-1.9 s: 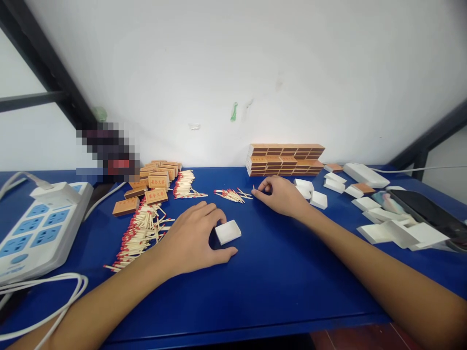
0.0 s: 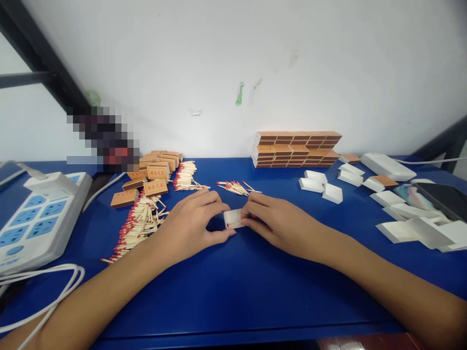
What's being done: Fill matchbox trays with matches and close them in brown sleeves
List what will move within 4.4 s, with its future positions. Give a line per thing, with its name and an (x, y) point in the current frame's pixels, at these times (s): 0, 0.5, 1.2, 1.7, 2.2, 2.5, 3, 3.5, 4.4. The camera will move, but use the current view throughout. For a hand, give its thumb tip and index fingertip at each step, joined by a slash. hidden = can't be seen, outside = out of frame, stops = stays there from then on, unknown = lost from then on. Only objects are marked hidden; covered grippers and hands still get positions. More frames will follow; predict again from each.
red-tipped match: hidden (250, 183) (249, 178) (242, 200) (235, 222) hidden hidden hidden hidden
red-tipped match: hidden hidden hidden hidden hidden hidden (247, 191) (254, 196) (247, 200)
right hand: (245, 221)/(245, 225) (260, 191)/(267, 197) (253, 178)/(251, 179) (249, 197)/(251, 201) (238, 215)/(241, 220) (245, 190)/(252, 191) (253, 191)/(259, 197) (260, 193)/(265, 198) (251, 198)/(255, 204)

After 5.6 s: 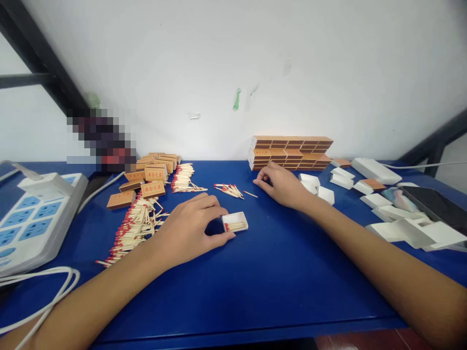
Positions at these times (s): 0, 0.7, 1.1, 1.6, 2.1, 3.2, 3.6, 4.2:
red-tipped match: (257, 181) (260, 192) hidden hidden hidden hidden hidden hidden
red-tipped match: (250, 193) (250, 193) (247, 192) (250, 193) (234, 223) hidden hidden hidden
red-tipped match: hidden hidden hidden hidden hidden (242, 196) (248, 200) (236, 216)
right hand: (256, 181)/(260, 183) (263, 191)/(268, 194) (252, 189)/(256, 195) (255, 192)/(258, 196) (237, 219)/(239, 222) (247, 196)/(252, 201) (256, 197)/(261, 202) (244, 213)/(252, 217)

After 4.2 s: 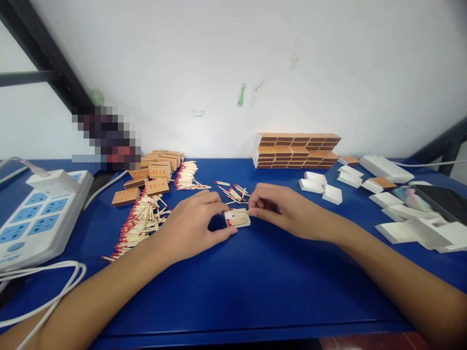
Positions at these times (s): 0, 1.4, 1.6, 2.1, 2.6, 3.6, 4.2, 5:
white matchbox tray: (237, 218) (240, 221) (239, 221) (239, 220) (239, 220) (237, 218) (245, 230) (238, 220)
red-tipped match: hidden (246, 203) (249, 199) (249, 197) (250, 196) (240, 212) hidden hidden
red-tipped match: hidden hidden hidden hidden hidden hidden (235, 201) (239, 217)
left hand: (234, 227)/(229, 214) (236, 231)/(232, 217) (236, 231)/(231, 218) (236, 230)/(231, 215) (236, 230)/(230, 216) (235, 227)/(230, 213) (242, 242)/(238, 228) (235, 231)/(231, 217)
right hand: (248, 210)/(256, 214) (251, 200)/(256, 204) (256, 196)/(262, 200) (257, 195)/(260, 199) (256, 196)/(260, 199) (249, 210)/(254, 216) (242, 201)/(247, 204) (248, 215)/(252, 218)

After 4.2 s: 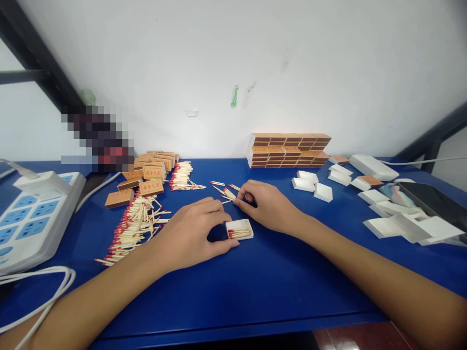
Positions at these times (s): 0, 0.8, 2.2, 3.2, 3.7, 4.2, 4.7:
white matchbox tray: (239, 229) (232, 219) (235, 223) (236, 226) (235, 224) (233, 219) (231, 220)
red-tipped match: (229, 201) (233, 216) hidden hidden hidden hidden hidden
red-tipped match: hidden hidden (246, 194) (247, 208) (243, 208) (240, 205) (242, 203)
left hand: (236, 241)/(232, 228) (230, 230)/(225, 216) (232, 233)/(228, 219) (233, 236)/(228, 222) (232, 235)/(228, 221) (229, 230)/(225, 218) (228, 229)/(223, 218)
right hand: (236, 201)/(241, 204) (242, 214)/(245, 217) (253, 194)/(256, 199) (247, 197)/(249, 200) (247, 206)/(246, 206) (245, 202)/(249, 209) (248, 210)/(248, 204)

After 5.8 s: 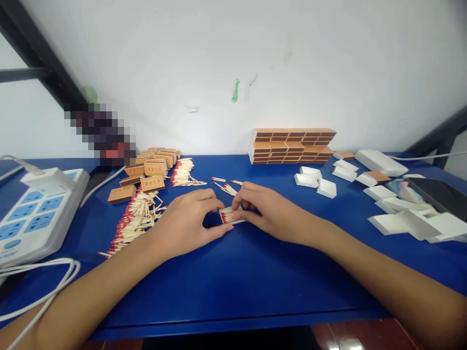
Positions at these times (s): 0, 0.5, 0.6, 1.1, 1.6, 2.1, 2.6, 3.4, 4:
right hand: (235, 211)/(237, 214) (249, 187)/(253, 192) (246, 187)/(251, 192) (242, 185)/(242, 185) (242, 185)/(245, 189) (230, 194)/(234, 194) (236, 192)/(239, 193) (240, 194)/(243, 196) (241, 194)/(242, 197)

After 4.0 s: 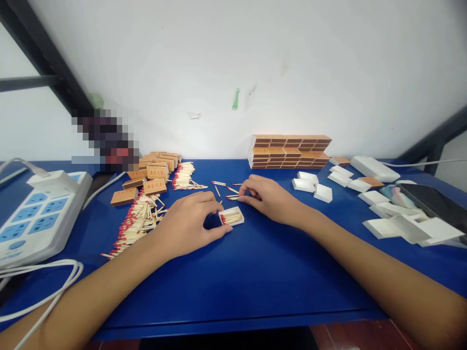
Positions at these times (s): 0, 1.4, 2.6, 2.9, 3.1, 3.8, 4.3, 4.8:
white matchbox tray: (231, 217) (236, 227) (229, 215) (229, 215) (230, 215) (232, 218) (233, 221) (235, 224)
red-tipped match: (233, 197) (232, 205) (235, 200) (235, 199) (236, 201) (230, 215) (232, 220) hidden
left hand: (228, 225)/(222, 216) (232, 237)/(227, 225) (228, 225)/(221, 213) (228, 225)/(221, 213) (228, 225)/(221, 213) (229, 226)/(224, 216) (230, 229)/(224, 221) (232, 234)/(227, 222)
right hand: (240, 197)/(242, 200) (232, 202)/(235, 206) (238, 197)/(241, 201) (239, 199)/(243, 201) (239, 199)/(243, 203) (233, 210)/(233, 214) (231, 218)/(233, 222) (237, 192)/(240, 192)

